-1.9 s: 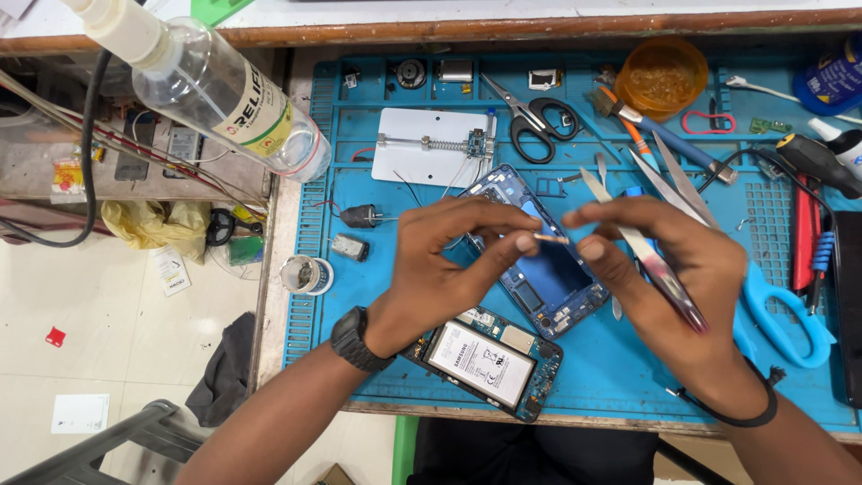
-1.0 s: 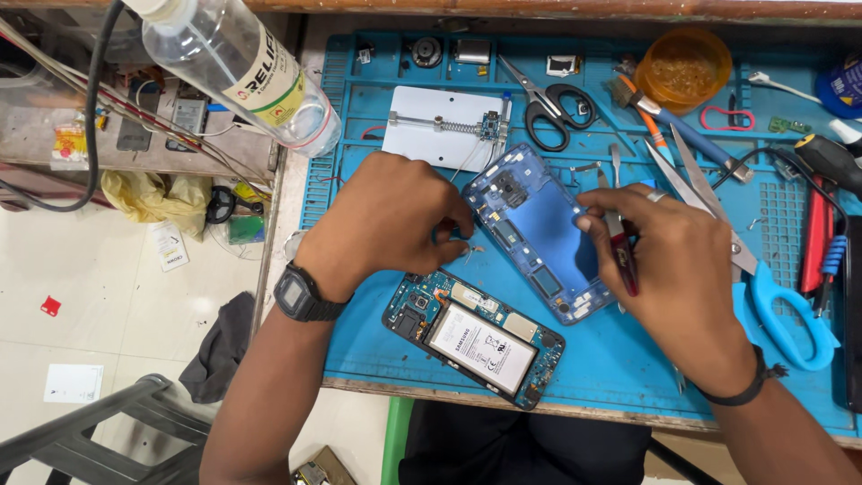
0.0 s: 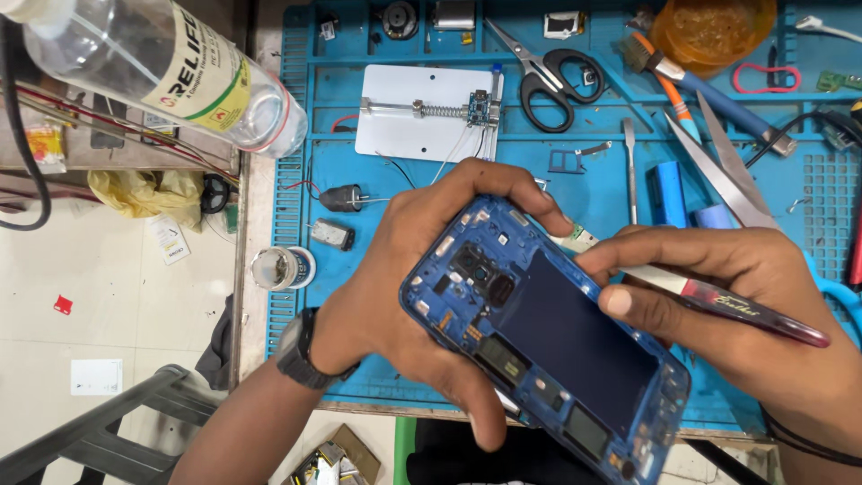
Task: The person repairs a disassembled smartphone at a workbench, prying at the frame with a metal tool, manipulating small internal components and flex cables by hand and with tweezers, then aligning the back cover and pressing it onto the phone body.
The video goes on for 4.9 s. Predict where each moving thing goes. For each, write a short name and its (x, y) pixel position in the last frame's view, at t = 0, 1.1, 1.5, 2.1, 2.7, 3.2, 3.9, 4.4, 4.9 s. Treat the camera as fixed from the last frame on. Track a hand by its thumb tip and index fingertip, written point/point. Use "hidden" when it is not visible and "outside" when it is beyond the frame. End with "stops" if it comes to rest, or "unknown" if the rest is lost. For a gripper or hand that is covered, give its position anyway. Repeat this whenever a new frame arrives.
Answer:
blue phone back housing: (545, 344) (541, 334) (550, 329) (547, 327) (546, 314) (546, 317) (545, 311) (543, 321) (490, 273)
red-handled metal tweezers: (700, 294) (715, 285) (722, 281) (714, 308) (716, 288) (718, 294) (725, 294) (722, 294) (805, 239)
left hand: (485, 451)/(521, 214) (516, 423)/(522, 221) (530, 440)/(539, 214) (533, 437)/(541, 212) (533, 422)/(534, 204) (531, 428)/(537, 199) (531, 449)/(539, 213) (534, 439)/(532, 220) (475, 376)/(414, 138)
right hand: (610, 299)/(601, 267) (739, 240)/(700, 198) (659, 277)/(626, 261) (616, 263)/(613, 244) (608, 260)/(608, 244) (607, 266)/(606, 250) (624, 260)/(625, 245) (617, 258)/(615, 246) (782, 240)/(740, 205)

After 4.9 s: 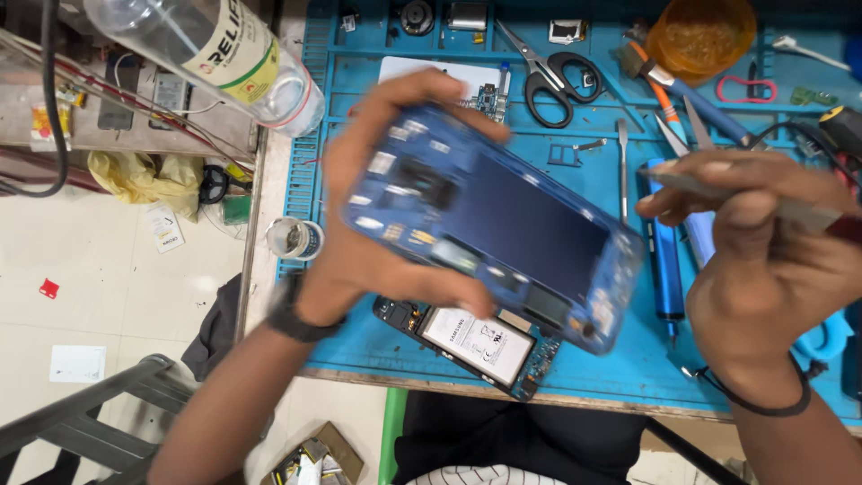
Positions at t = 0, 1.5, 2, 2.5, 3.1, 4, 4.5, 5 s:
blue phone back housing: (494, 225) hidden hidden hidden (102, 461) (299, 391) (295, 392) (158, 429)
red-handled metal tweezers: (761, 205) (665, 238) (636, 219) (609, 217) (623, 234) (617, 241) (602, 212) (562, 205)
right hand: (742, 201)/(711, 180) (580, 223)/(571, 225) (578, 201)/(571, 203) (569, 200)/(563, 199) (561, 215)/(561, 217) (552, 219)/(557, 217) (573, 198)/(570, 199) (577, 186)/(577, 186)

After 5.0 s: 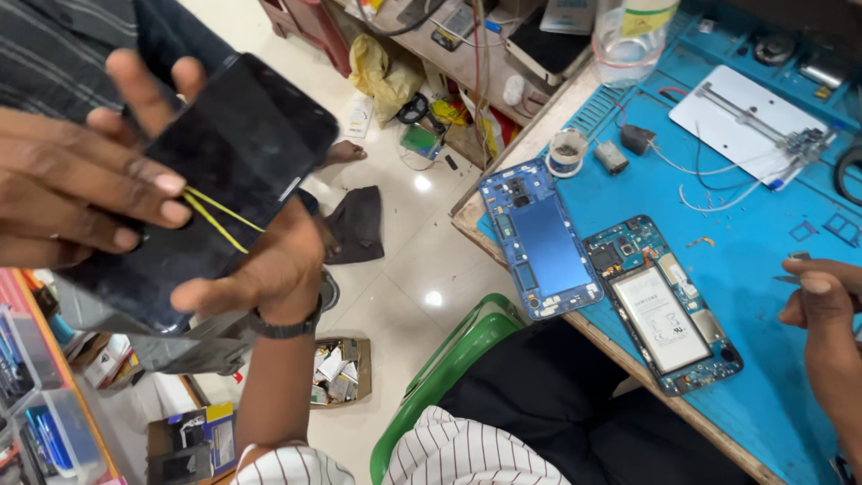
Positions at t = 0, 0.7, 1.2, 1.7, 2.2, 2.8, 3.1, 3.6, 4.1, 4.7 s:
red-handled metal tweezers: (795, 280) outside outside outside outside stops
dark blue smartphone with black screen: (202, 195) (644, 264) (670, 286) (793, 209) (801, 209) (850, 209) (847, 211) (839, 224) (806, 254) (813, 250)
yellow rubber band: (220, 217) (585, 265) (625, 292) (804, 263) (809, 257) (847, 266) (853, 244) (801, 254) (771, 282) (760, 309)
left hand: (214, 296)/(165, 147) (587, 331)/(613, 193) (585, 294)/(703, 220) (737, 204)/outside (713, 205)/(823, 84) (830, 163)/outside outside/(859, 172) outside outside/(858, 205) outside
right hand: (817, 275)/(802, 281) (848, 260)/(843, 282) (848, 288)/outside (824, 309)/(827, 277) (818, 303)/(814, 270) (853, 299)/(842, 264) outside (851, 276)/outside (815, 300)/(829, 302) (802, 343)/(809, 338)

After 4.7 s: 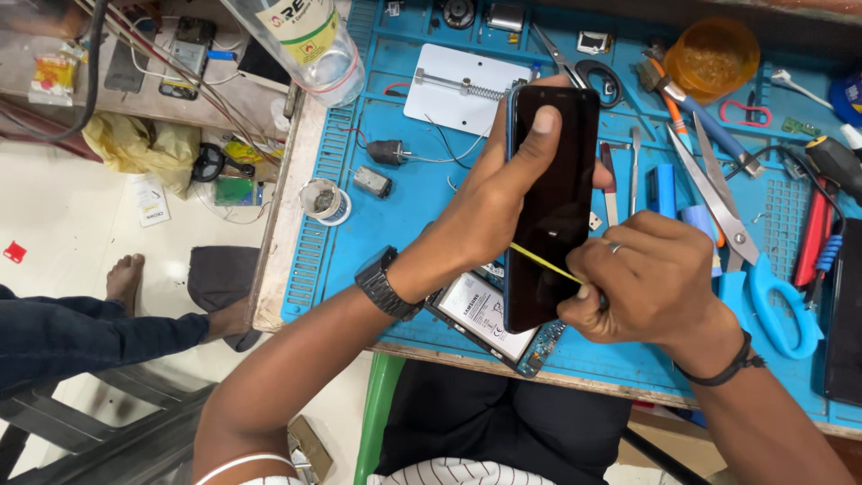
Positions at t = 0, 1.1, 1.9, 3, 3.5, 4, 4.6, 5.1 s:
small flex cable: hidden hidden hidden hidden hidden (584, 210) (594, 174) (593, 175)
dark blue smartphone with black screen: (550, 206) (540, 186) (507, 155) (448, 121) (429, 112) (400, 89) (412, 92) (414, 94)
yellow rubber band: (547, 264) (529, 241) (562, 241) (647, 154) stops
left hand: (533, 101)/(573, 100) (517, 115)/(551, 92) (464, 55)/(535, 72) (317, 29)/(459, 29) (295, 26)/(424, 8) (274, 40)/(370, 10) (296, 56)/(372, 4) (300, 54)/(378, 4)
right hand: (588, 274)/(590, 268) (557, 242)/(562, 233) (551, 276)/(552, 276) (556, 243)/(555, 227) (508, 231)/(522, 221) (571, 199)/(591, 204) (612, 177)/(629, 187) (610, 179)/(627, 192)

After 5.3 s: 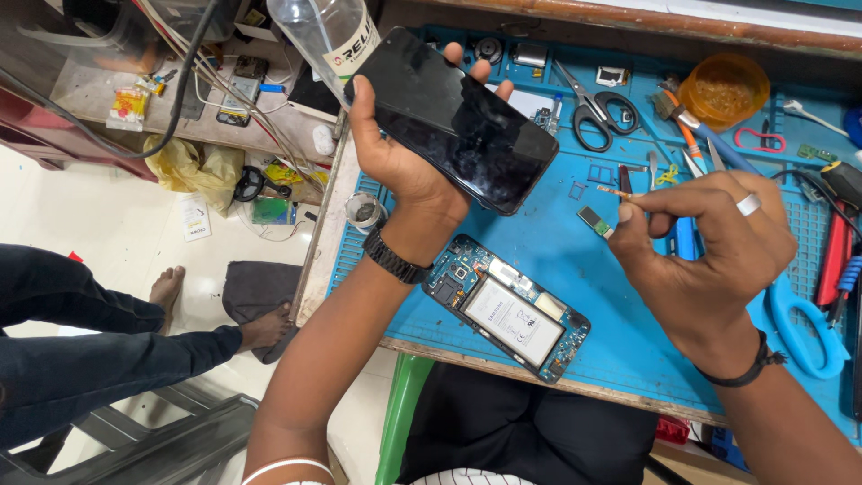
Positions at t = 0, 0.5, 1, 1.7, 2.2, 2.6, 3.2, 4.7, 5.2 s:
blue phone back housing: hidden hidden hidden (197, 351) (197, 351) (197, 351) (399, 283) (607, 256) (607, 256)
small flex cable: (614, 193) (616, 190) (604, 195) (584, 192) (548, 233) stops
dark blue smartphone with black screen: (454, 120) (460, 122) (460, 124) (475, 118) (469, 119) (596, 141) (719, 141) (708, 135) (706, 133)
left hand: (357, 85)/(427, 46) (365, 84)/(436, 48) (364, 86)/(439, 49) (383, 74)/(454, 45) (384, 79)/(466, 49) (586, 187)/(523, 79) (377, 334)/(348, 244) (569, 402)/(601, 337) (527, 367)/(540, 304)
right hand: (632, 201)/(645, 213) (627, 206)/(644, 217) (621, 207)/(634, 216) (593, 214)/(610, 207) (592, 207)/(592, 182) (656, 198)/(639, 186) (763, 166)/(713, 142) (758, 149)/(723, 130) (753, 151)/(718, 138)

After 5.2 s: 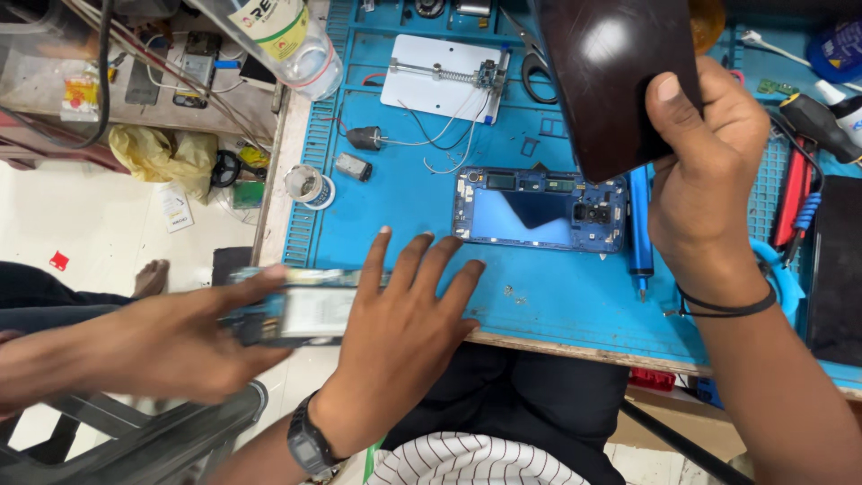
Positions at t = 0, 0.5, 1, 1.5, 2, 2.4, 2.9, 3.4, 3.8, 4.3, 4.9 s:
blue phone back housing: (540, 209) (546, 213) (500, 263) (474, 262) stops
dark blue smartphone with black screen: (622, 67) (608, 69) (611, 72) (557, 71) (502, 84) (510, 82) (492, 95) (503, 113) (516, 146) (529, 148) (523, 122)
left hand: (470, 326)/(476, 263) (518, 263)/(520, 183) (470, 302)/(477, 233) (490, 240)/(473, 144) (437, 14)/outside (496, 64)/(497, 36) (511, 111)/(492, 42) (513, 158)/(516, 68) (508, 190)/(526, 106) (516, 203)/(531, 110) (527, 183)/(529, 63)
right hand: (667, 82)/(638, 71) (651, 81)/(626, 71) (657, 79)/(631, 71) (612, 98)/(592, 96) (556, 135)/(542, 131) (547, 129)/(565, 100) (531, 155)/(534, 104) (509, 202)/(536, 87) (526, 232)/(534, 120) (545, 228)/(540, 118) (551, 204)/(561, 95)

